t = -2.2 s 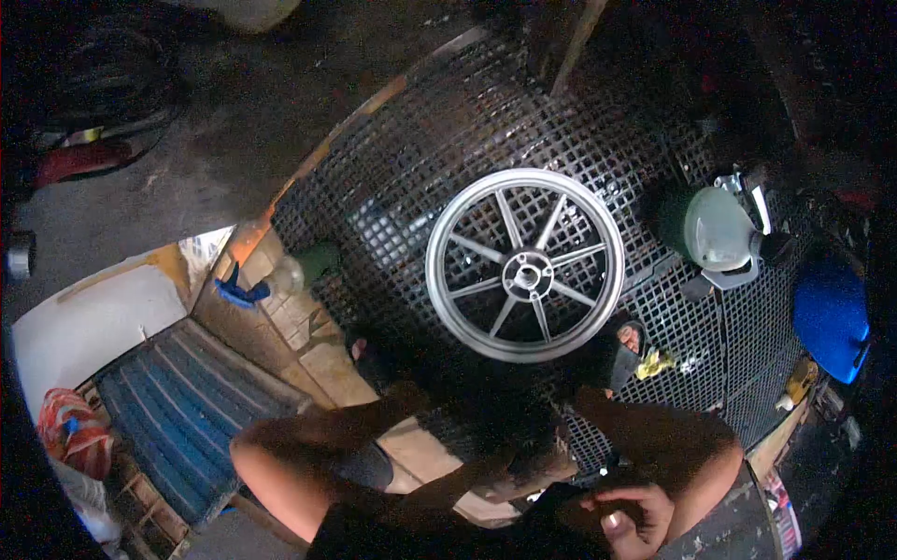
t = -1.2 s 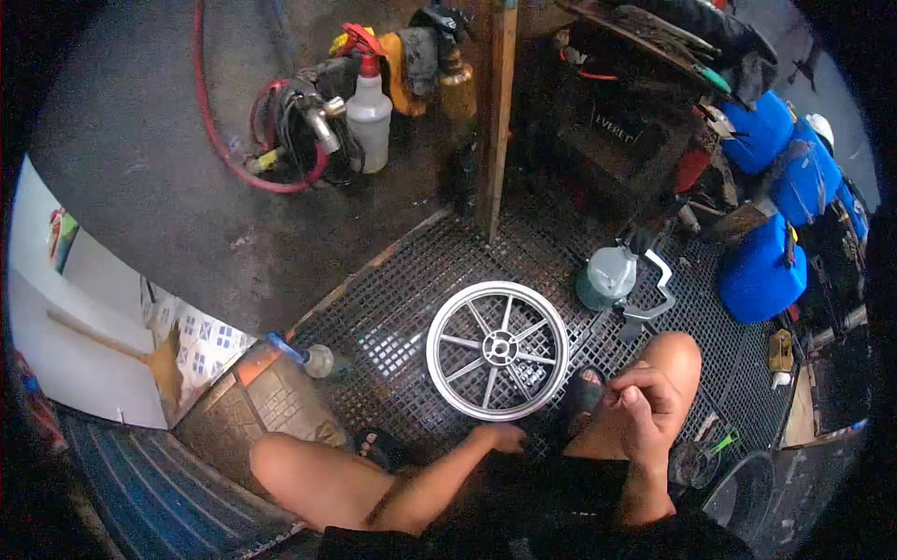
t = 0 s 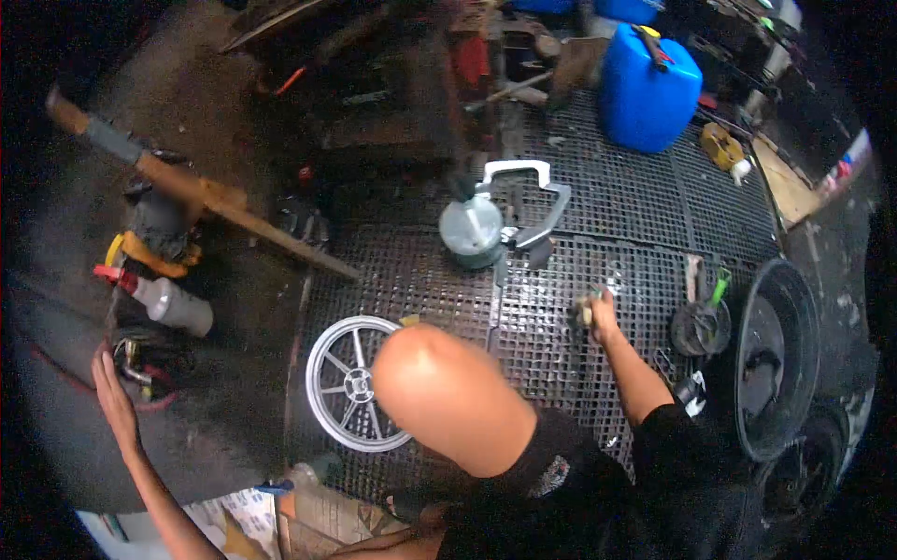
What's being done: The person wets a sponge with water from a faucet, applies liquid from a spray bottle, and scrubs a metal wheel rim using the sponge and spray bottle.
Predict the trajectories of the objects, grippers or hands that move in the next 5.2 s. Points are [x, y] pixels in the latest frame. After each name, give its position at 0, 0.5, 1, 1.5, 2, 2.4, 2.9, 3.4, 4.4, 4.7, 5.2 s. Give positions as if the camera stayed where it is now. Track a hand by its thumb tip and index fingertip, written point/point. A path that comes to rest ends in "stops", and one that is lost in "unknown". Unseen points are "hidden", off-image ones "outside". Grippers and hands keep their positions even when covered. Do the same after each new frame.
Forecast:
yellow and green sponge: [586, 314] [547, 282] [210, 375] hidden hidden hidden hidden hidden hidden hidden hidden
metal faucet handle: hidden hidden hidden [121, 367] [132, 341] [132, 341] [132, 341] [132, 341] [132, 341] [121, 363] [121, 343]
left hand: [102, 357]/[96, 342] [119, 351]/[112, 352] [127, 340]/[108, 335] [123, 390]/[114, 394] [187, 345]/[203, 352] [182, 369]/[196, 378] [179, 377]/[188, 373] [176, 384]/[184, 378] [157, 391]/[163, 386] [114, 388]/[87, 383] [114, 368]/[103, 359]
right hand: [588, 299]/[588, 291] [561, 278]/[543, 247] [204, 372]/[198, 366] [218, 400]/[207, 389] [240, 367]/[223, 367] [231, 390]/[225, 388] [238, 390]/[233, 382] [221, 397]/[216, 392] [233, 411]/[225, 391] [238, 407]/[227, 398] [226, 406]/[215, 389]

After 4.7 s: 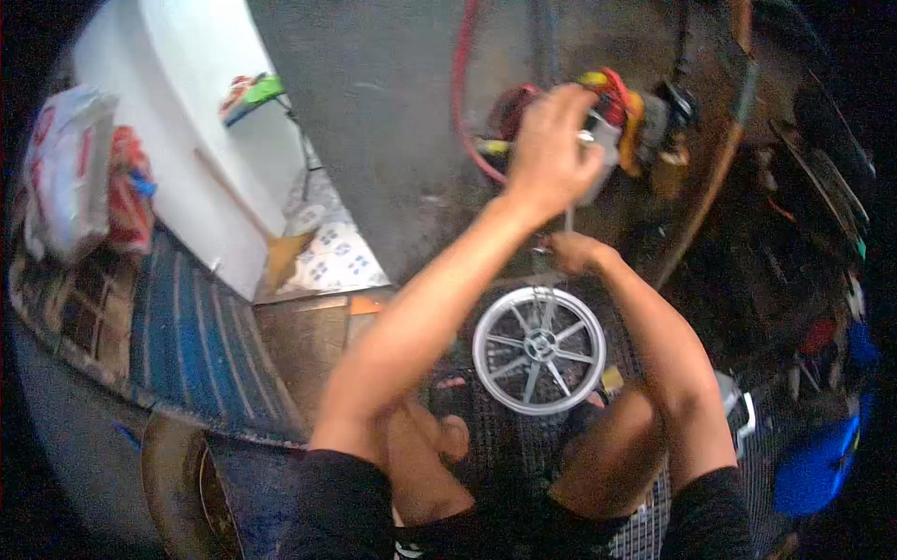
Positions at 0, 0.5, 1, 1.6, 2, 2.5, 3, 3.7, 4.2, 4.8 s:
yellow and green sponge: hidden hidden [565, 264] [584, 246] [578, 230] [582, 238] [559, 224] [619, 234] [646, 239] [653, 239]
green spray bottle with blue trigger: [439, 328] [439, 328] [439, 328] [439, 328] [439, 328] [439, 328] [439, 328] [439, 328] [480, 329] [436, 311]
left hand: [596, 146]/[586, 100] [601, 138]/[593, 116] [559, 176]/[551, 182] [617, 117]/[595, 99] [541, 167]/[531, 165] [585, 182]/[583, 211] [615, 139]/[602, 114] [455, 322]/[418, 282] [485, 329]/[472, 289] [381, 331]/[389, 330]
right hand: [547, 273]/[538, 252] [545, 260]/[547, 238] [566, 278]/[571, 256] [576, 253]/[581, 236] [570, 236]/[576, 226] [570, 238]/[575, 234] [550, 223]/[555, 219] [610, 240]/[614, 232] [640, 244]/[641, 229] [649, 239]/[645, 231]

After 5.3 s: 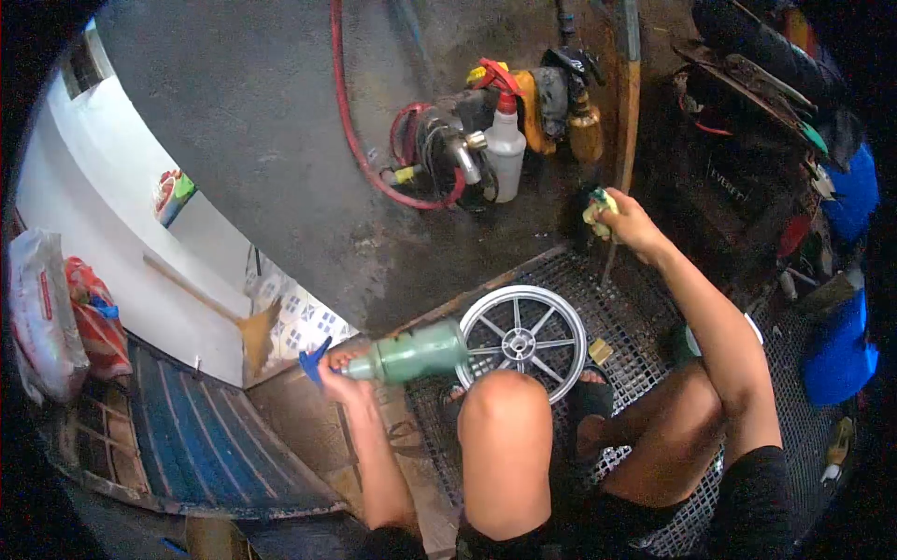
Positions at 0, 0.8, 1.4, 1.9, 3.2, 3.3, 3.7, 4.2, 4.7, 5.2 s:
yellow and green sponge: [600, 213] [522, 230] [505, 262] [501, 272] [491, 279] [494, 281] [482, 287] [481, 288] [499, 307] hidden
green spray bottle with blue trigger: [406, 356] [608, 400] [558, 471] [470, 457] [395, 550] outside [522, 447] [537, 461] outside [319, 527]
left hand: [325, 356]/[334, 364] [458, 293]/[462, 266] [501, 307]/[489, 299] [500, 313]/[489, 300] [498, 327]/[491, 308] [499, 331]/[492, 310] [478, 330]/[475, 314] [483, 333]/[478, 313] [466, 338]/[461, 312] [401, 374]/[388, 359]
right hand: [597, 211]/[592, 204] [518, 215]/[510, 210] [514, 229]/[495, 240] [502, 245]/[497, 246] [492, 252]/[490, 252] [491, 254]/[489, 254] [476, 260]/[477, 259] [478, 258]/[477, 262] [488, 300]/[492, 297] [521, 409]/[523, 403]

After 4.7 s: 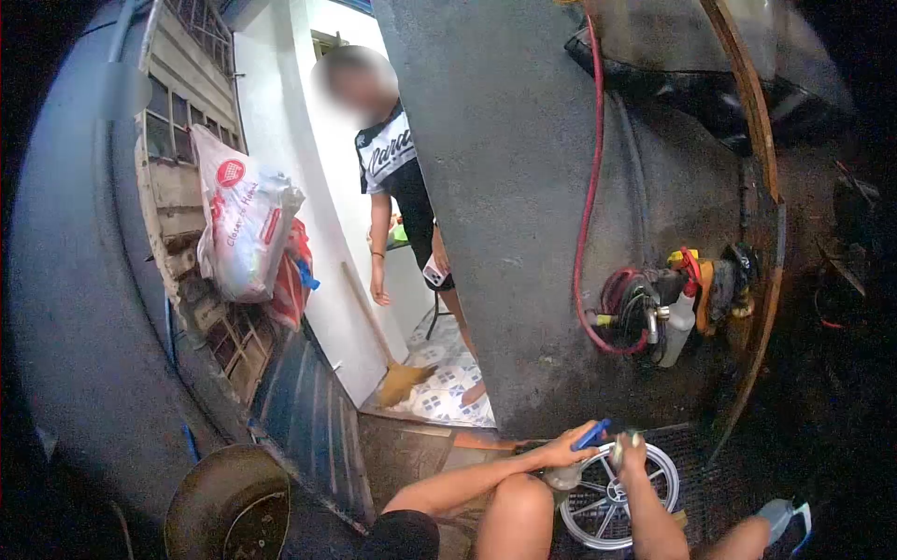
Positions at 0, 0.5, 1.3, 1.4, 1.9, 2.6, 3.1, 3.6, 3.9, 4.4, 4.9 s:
yellow and green sponge: [625, 445] hidden hidden hidden hidden hidden hidden [606, 514] [591, 496] [570, 485] [579, 475]
green spray bottle with blue trigger: [566, 472] [518, 460] [491, 491] [487, 495] [470, 512] hidden hidden [474, 511] [503, 510] [545, 505] [538, 506]
left hand: [598, 450]/[603, 432] [536, 458]/[532, 444] [501, 501]/[498, 489] [499, 503]/[496, 491] [486, 510]/[485, 498] [495, 536]/[494, 523] [478, 554]/[478, 541] [510, 526]/[512, 512] [536, 509]/[540, 495] [558, 508]/[565, 497] [571, 490]/[565, 484]
right hand: [621, 437]/[624, 436] [588, 541]/[593, 538] [605, 555]/[605, 555] [606, 555]/[604, 554] [601, 550]/[602, 551] outside [592, 552]/[598, 551] [606, 499]/[597, 503] [600, 489]/[594, 489] [582, 480]/[577, 477] [589, 470]/[583, 468]

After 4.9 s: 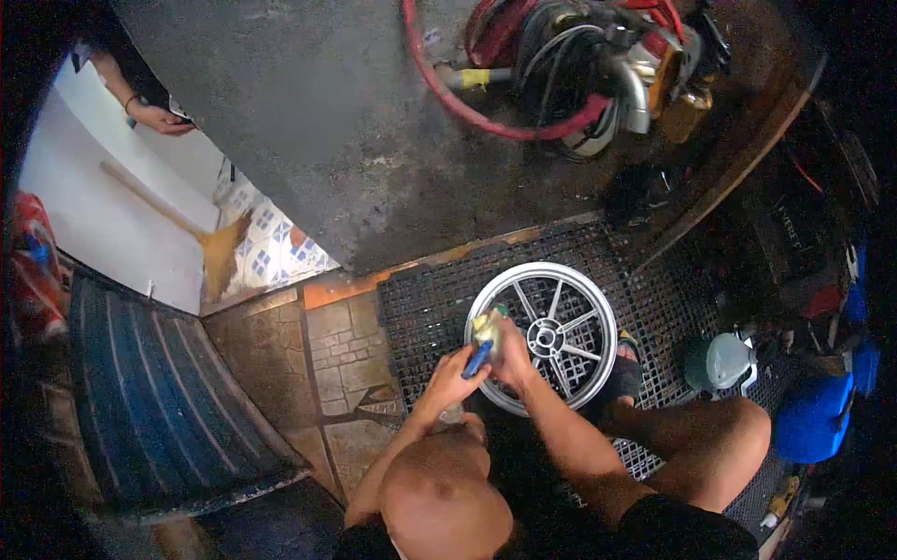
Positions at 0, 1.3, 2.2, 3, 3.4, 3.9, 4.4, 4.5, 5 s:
yellow and green sponge: [486, 329] [481, 293] [476, 368] [546, 406] [578, 396] [592, 381] [606, 333] [610, 344] [593, 297]
green spray bottle with blue trigger: [454, 402] [433, 388] [430, 403] [441, 415] [450, 410] [470, 401] [479, 394] [476, 392] [460, 379]
left hand: [489, 366]/[475, 355] [465, 346]/[452, 337] [468, 395]/[460, 386] [487, 414]/[486, 404] [506, 415]/[507, 403] [530, 398]/[522, 388] [537, 382]/[524, 370] [534, 379]/[522, 365] [522, 363]/[510, 347]
right hand: [498, 319]/[488, 315] [491, 296]/[493, 288] [482, 371]/[481, 361] [542, 415]/[540, 404] [575, 406]/[572, 397] [600, 376]/[597, 369] [614, 350]/[610, 344] [611, 351]/[607, 345] [601, 308]/[598, 302]

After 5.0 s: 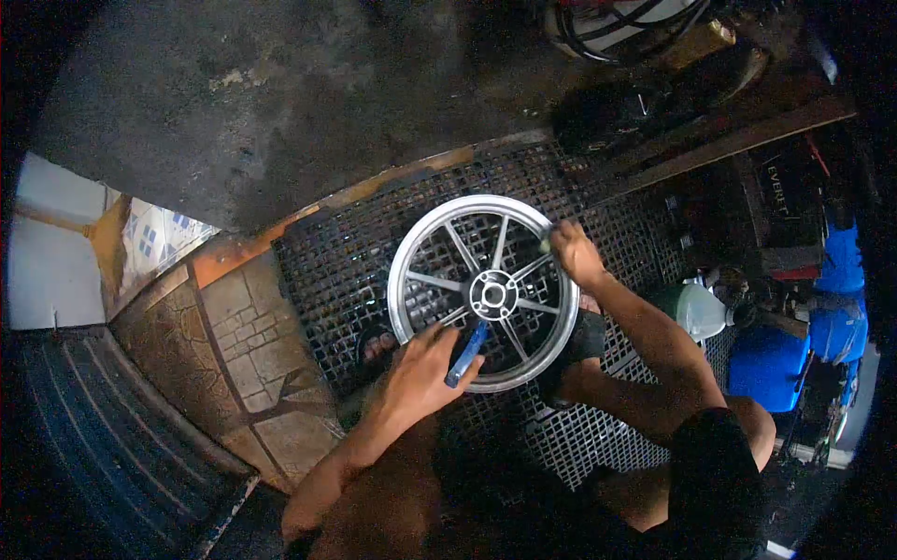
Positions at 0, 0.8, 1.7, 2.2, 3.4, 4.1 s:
yellow and green sponge: [549, 239] [472, 207] [513, 269] [531, 280] [508, 338] [490, 334]
green spray bottle with blue trigger: [395, 392] [379, 384] [392, 385] [392, 389] [382, 403] [379, 419]
left hand: [478, 361]/[457, 336] [450, 338]/[422, 324] [480, 345]/[461, 329] [487, 359]/[473, 340] [465, 376]/[452, 363] [437, 376]/[421, 365]
right hand: [561, 254]/[556, 245] [485, 211]/[487, 202] [518, 273]/[512, 262] [532, 284]/[530, 271] [512, 344]/[518, 330] [504, 336]/[506, 322]

